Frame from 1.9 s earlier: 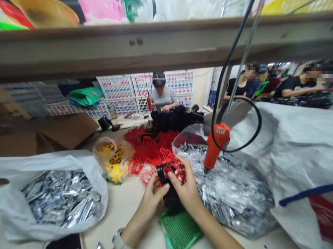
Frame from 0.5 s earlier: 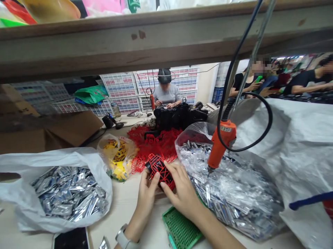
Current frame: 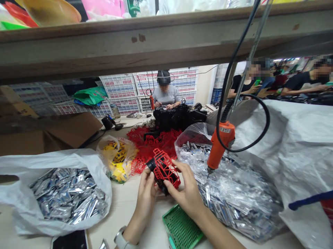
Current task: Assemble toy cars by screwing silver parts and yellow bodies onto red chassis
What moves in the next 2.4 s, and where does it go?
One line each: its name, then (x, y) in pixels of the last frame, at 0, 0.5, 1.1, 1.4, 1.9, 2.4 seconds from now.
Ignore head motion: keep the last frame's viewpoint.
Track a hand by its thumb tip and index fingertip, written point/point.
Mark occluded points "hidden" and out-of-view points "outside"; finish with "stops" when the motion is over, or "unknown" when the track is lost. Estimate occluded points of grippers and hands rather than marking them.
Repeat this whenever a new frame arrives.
black toy car base: (160, 174) (162, 192) (157, 176) (160, 175) (161, 180) (163, 178)
red plastic lattice car frame: (166, 168) (160, 176) (173, 182) (172, 174) (169, 174) (166, 175)
left hand: (155, 172)/(155, 167) (149, 170)/(159, 171) (163, 177)/(155, 168) (159, 175)/(158, 170) (155, 171)/(156, 167) unknown
right hand: (168, 179)/(171, 161) (175, 182)/(165, 167) (176, 172)/(166, 169) (173, 174)/(171, 165) (168, 180)/(172, 165) (163, 182)/(165, 168)

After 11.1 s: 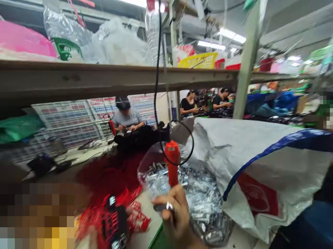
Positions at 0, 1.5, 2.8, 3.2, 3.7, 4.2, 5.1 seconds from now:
black toy car base: (118, 224) outside (123, 227) (115, 217) (122, 213) (121, 218) (129, 220)
red plastic lattice car frame: (111, 224) outside (120, 229) (115, 212) (123, 207) (122, 208) (129, 210)
silver side panel: (163, 207) (114, 243) (138, 215) (125, 220) (122, 227) (125, 221) (129, 222)
left hand: (116, 200)/(127, 194) (117, 220)/(126, 219) (113, 218)/(113, 209) (106, 221)/(109, 213) (104, 220)/(113, 213) (111, 214)/(120, 212) (128, 223)/(127, 214)
right hand: (164, 215)/(150, 202) (122, 241)/(115, 238) (130, 216)/(135, 214) (130, 221)/(119, 220) (127, 227)/(120, 226) (134, 212)/(130, 211) (129, 223)/(132, 201)

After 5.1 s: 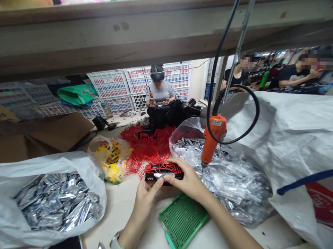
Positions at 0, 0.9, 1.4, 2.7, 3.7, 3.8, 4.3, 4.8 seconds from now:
black toy car base: (163, 175) (162, 197) (151, 183) (154, 193) stops
red plastic lattice car frame: (163, 168) (158, 189) (143, 184) (147, 195) stops
silver side panel: (163, 176) (164, 196) (148, 179) (152, 191) stops
orange electric screwdriver: (213, 138) (213, 138) (205, 142) (182, 175) stops
left hand: (163, 177)/(161, 171) (166, 205)/(164, 176) (152, 184)/(150, 169) (154, 193)/(146, 175) (156, 186)/(146, 175) stops
right hand: (163, 177)/(165, 163) (167, 193)/(164, 174) (215, 151)/(191, 145) (162, 187)/(166, 184) stops

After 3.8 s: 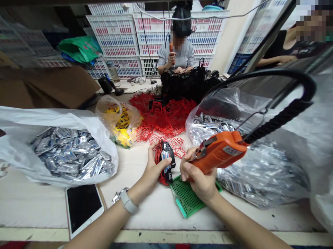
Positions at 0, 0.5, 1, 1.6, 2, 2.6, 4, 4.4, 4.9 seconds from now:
black toy car base: (166, 162) (166, 162) (167, 161) (167, 162) (168, 161) (166, 162) (167, 161) (169, 162) (175, 171)
red plastic lattice car frame: (159, 163) (159, 162) (159, 161) (161, 162) (161, 161) (160, 162) (160, 161) (162, 162) (171, 172)
orange electric screwdriver: (215, 153) (215, 154) (216, 154) (252, 144) (241, 142) (244, 145) (225, 161) (265, 155) (263, 133)
left hand: (170, 157)/(158, 144) (170, 156)/(159, 144) (170, 155)/(159, 145) (169, 154)/(159, 144) (169, 155)/(159, 144) (168, 154)/(158, 145) (169, 153)/(159, 144) (172, 159)/(161, 144) (173, 187)/(178, 154)
right hand: (183, 161)/(187, 159) (183, 161)/(186, 160) (183, 162)/(186, 159) (200, 143)/(209, 143) (197, 145)/(203, 142) (190, 146)/(197, 146) (187, 166)/(190, 163) (219, 152)/(228, 148) (219, 135)/(227, 132)

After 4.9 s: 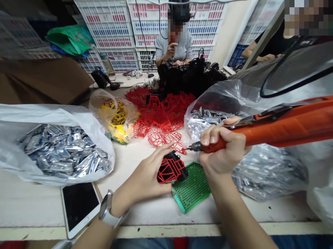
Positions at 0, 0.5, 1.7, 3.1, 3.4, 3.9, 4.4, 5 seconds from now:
black toy car base: (174, 168) (177, 173) (178, 173) (168, 165) (168, 165) (181, 178) stops
red plastic lattice car frame: (170, 169) (174, 176) (175, 176) (161, 163) (161, 164) (180, 183) stops
orange electric screwdriver: (271, 127) (269, 129) (267, 131) (258, 137) (254, 135) (279, 128) (279, 125) (277, 127)
left hand: (172, 184)/(177, 151) (172, 188)/(183, 155) (172, 187)/(181, 158) (175, 165)/(164, 141) (175, 166)/(164, 141) (175, 183)/(186, 159) stops
right hand: (220, 130)/(229, 127) (215, 133)/(223, 129) (213, 133)/(220, 130) (212, 139)/(221, 135) (210, 140)/(218, 135) (234, 129)/(238, 127) (234, 127)/(237, 127) (231, 131)/(236, 128)

